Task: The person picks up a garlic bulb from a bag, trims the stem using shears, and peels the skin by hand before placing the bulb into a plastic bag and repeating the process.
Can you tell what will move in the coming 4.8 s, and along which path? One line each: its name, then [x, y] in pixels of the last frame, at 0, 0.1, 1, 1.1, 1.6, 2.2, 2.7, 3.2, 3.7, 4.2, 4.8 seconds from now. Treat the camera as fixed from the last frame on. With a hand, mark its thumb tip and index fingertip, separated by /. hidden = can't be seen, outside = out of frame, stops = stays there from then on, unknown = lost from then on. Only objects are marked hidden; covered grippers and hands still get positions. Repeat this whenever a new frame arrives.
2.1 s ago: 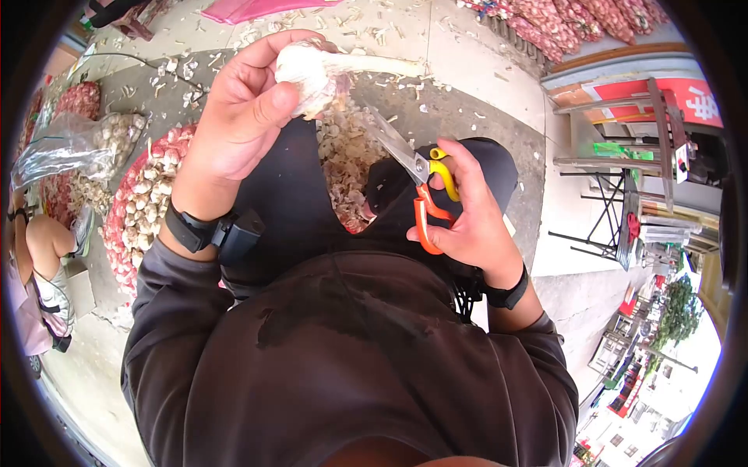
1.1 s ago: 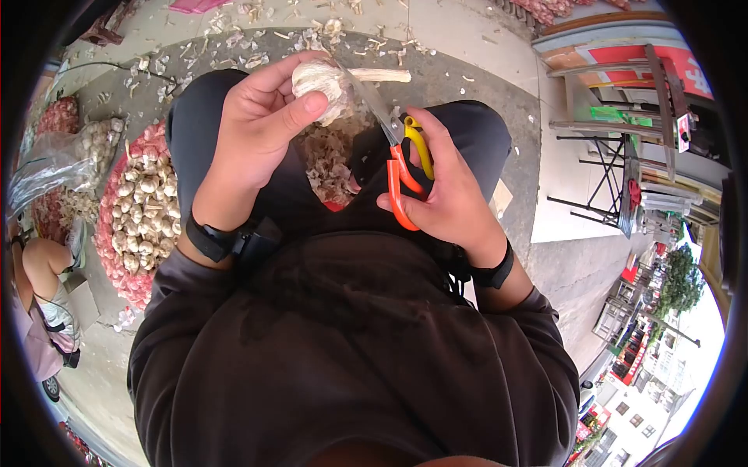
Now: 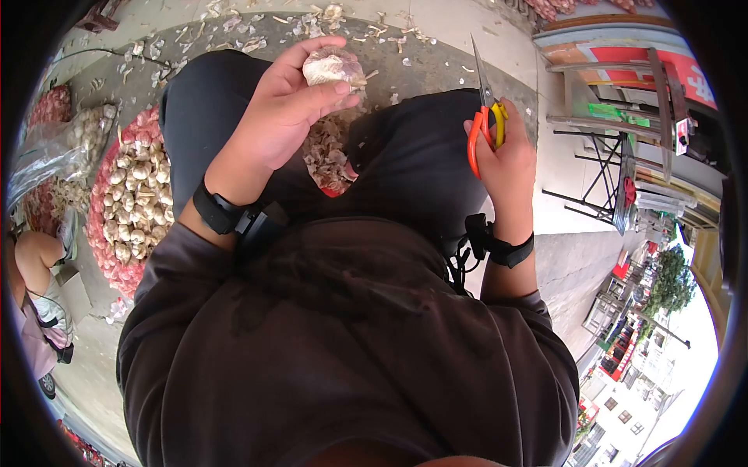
shears with orange and yellow handles: [486, 99] [490, 115] [482, 135] stops
white garlic bulb with purple tinge: [333, 74] [338, 79] [350, 111] [348, 116] [368, 102] [370, 91] [363, 111] [364, 112] [563, 227] hidden hidden
left hand: [341, 83]/[345, 42] [346, 87]/[348, 50] [350, 72]/[371, 80] [340, 69]/[360, 71] [336, 75]/[335, 51] [385, 114]/[384, 89] [382, 134]/[377, 83] [371, 99]/[379, 90] [342, 90]/[354, 83] [351, 99]/[359, 95] [352, 103]/[362, 99]
right hand: [471, 129]/[500, 105] [486, 146]/[508, 119] [363, 149]/[375, 95] [326, 134]/[345, 76] [342, 102]/[352, 89] [391, 83]/[364, 75] [372, 91]/[363, 102] [340, 140]/[362, 94] [560, 223]/[563, 210] [494, 331]/[496, 330] [489, 266]/[482, 258]

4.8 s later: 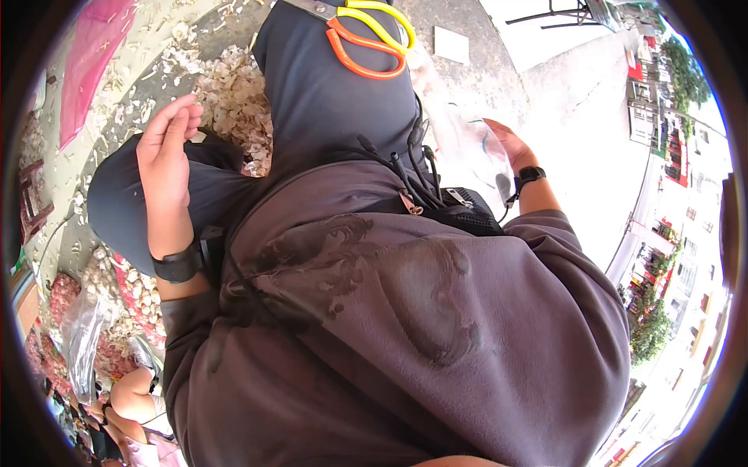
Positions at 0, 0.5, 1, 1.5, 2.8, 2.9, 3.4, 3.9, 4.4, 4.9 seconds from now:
clear plastic bag with green stripe: [465, 134] [452, 141] [458, 144] [468, 122] [480, 84] [492, 100] [505, 49] [461, 9] outside outside
right hand: [483, 127]/[473, 122] [431, 126]/[423, 128] [435, 142]/[425, 141] [483, 114]/[470, 102] [520, 31]/[535, 17] [520, 66]/[559, 62] [557, 43]/[558, 45] outside outside [349, 42]/[328, 17]

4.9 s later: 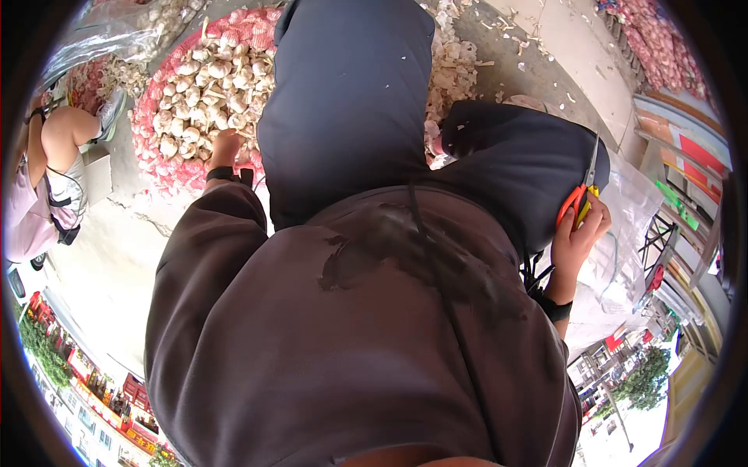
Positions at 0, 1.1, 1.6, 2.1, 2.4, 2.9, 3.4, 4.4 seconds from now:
shears with orange and yellow handles: [589, 179] [595, 180] [597, 179] [594, 191] [594, 151] [573, 133] [565, 129] [585, 191]
small white garlic bulb: hidden hidden hidden [225, 42] outside [577, 70] [563, 70] [547, 69]
left hand: [237, 132]/[236, 128] [377, 119]/[374, 111] [318, 130]/[314, 124] [245, 39]/[234, 33] outside [581, 92]/[580, 60] [563, 88]/[567, 63] [564, 53]/[562, 77]
right hand: [577, 212]/[590, 193] [574, 204]/[585, 189] [574, 205]/[587, 192] [573, 213]/[599, 191] [563, 188]/[600, 155] [540, 177]/[591, 139] [544, 153]/[571, 133] [566, 217]/[594, 199]

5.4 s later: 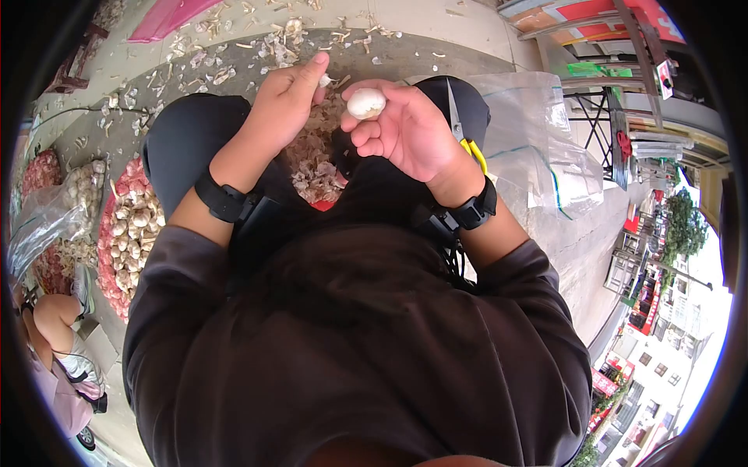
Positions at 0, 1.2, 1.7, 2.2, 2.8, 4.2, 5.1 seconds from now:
shears with orange and yellow handles: [458, 132] [458, 132] [456, 130] [456, 121] [402, 119] [464, 100] [463, 128]
brownish garlic bulb: hidden hidden hidden [136, 183] [321, 31] [324, 93] [337, 83]
left hand: [328, 72]/[325, 91] [108, 151]/[107, 142] [188, 204]/[177, 211] [140, 178]/[137, 180] [267, 28]/[311, 3] [354, 106]/[359, 76] [335, 72]/[357, 56]
right hand: [382, 85]/[354, 98] [480, 156]/[487, 157] [447, 184]/[459, 182] [456, 169]/[462, 131] [374, 216]/[412, 84] [445, 123]/[471, 102] [454, 127]/[466, 110]

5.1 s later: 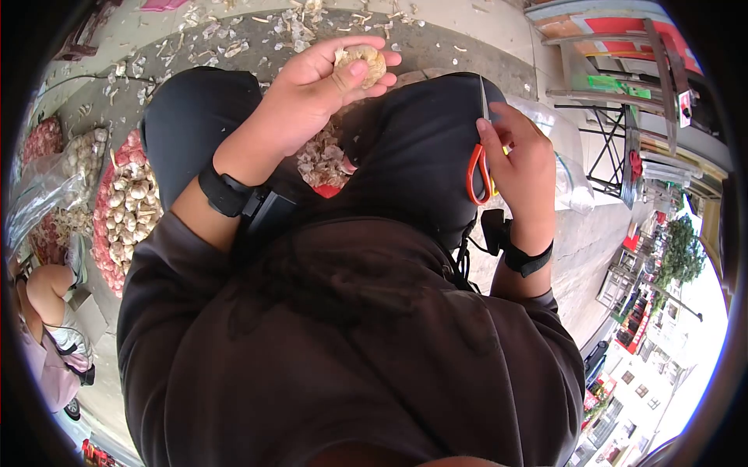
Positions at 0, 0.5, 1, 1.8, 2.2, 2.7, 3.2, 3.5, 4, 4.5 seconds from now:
shears with orange and yellow handles: [487, 131] [487, 127] [487, 127] [487, 127] [487, 127] [487, 127] [487, 127] [487, 127] [482, 125] [483, 147]
brownish garlic bulb: [360, 67] [355, 72] [346, 70] [352, 64] [349, 74] [357, 78] [346, 90] outside stops
left hand: [358, 54]/[383, 39] [332, 44]/[366, 58] [326, 35]/[367, 44] [365, 68]/[377, 36] [342, 72]/[365, 43] [350, 79]/[373, 55] [334, 95]/[346, 46] [278, 50]/[281, 19] [155, 184]/[152, 176] [191, 209]/[183, 208]
right hand: [478, 128]/[492, 112] [330, 84]/[349, 55] [372, 63]/[361, 45] [351, 74]/[363, 42] [357, 66]/[356, 58] [396, 50]/[363, 56] [345, 79]/[342, 73] [352, 76]/[347, 66] [489, 133]/[493, 109] [484, 179]/[493, 145]

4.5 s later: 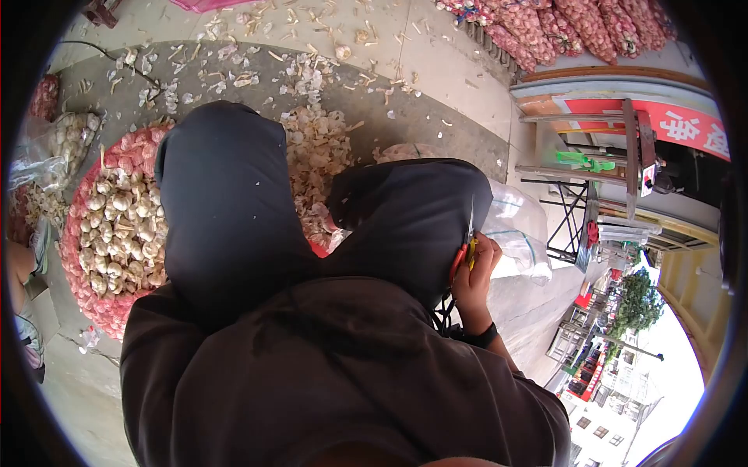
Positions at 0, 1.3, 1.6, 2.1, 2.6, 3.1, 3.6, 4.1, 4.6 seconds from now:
shears with orange and yellow handles: [471, 235] [440, 235] [440, 212] [414, 202] [458, 179] [471, 210] [477, 215] stops
white garlic bulb: hidden [271, 124] [401, 169] [384, 165] [346, 134] [373, 165] [422, 207] [407, 200] [403, 188]
left hand: [169, 235]/[161, 231] [259, 164]/[278, 61] [392, 193]/[411, 114] [377, 178]/[392, 127] [350, 121]/[370, 112] [390, 187]/[388, 154] [413, 221]/[427, 196] [406, 180]/[408, 193] [402, 163]/[409, 178]
right hand: [468, 260]/[479, 233] [444, 248]/[478, 202] [433, 248]/[468, 192] [414, 226]/[429, 183] [446, 202]/[471, 177] [466, 251]/[485, 224] [413, 219]/[427, 187] [418, 177]/[409, 182] [408, 180]/[409, 168]

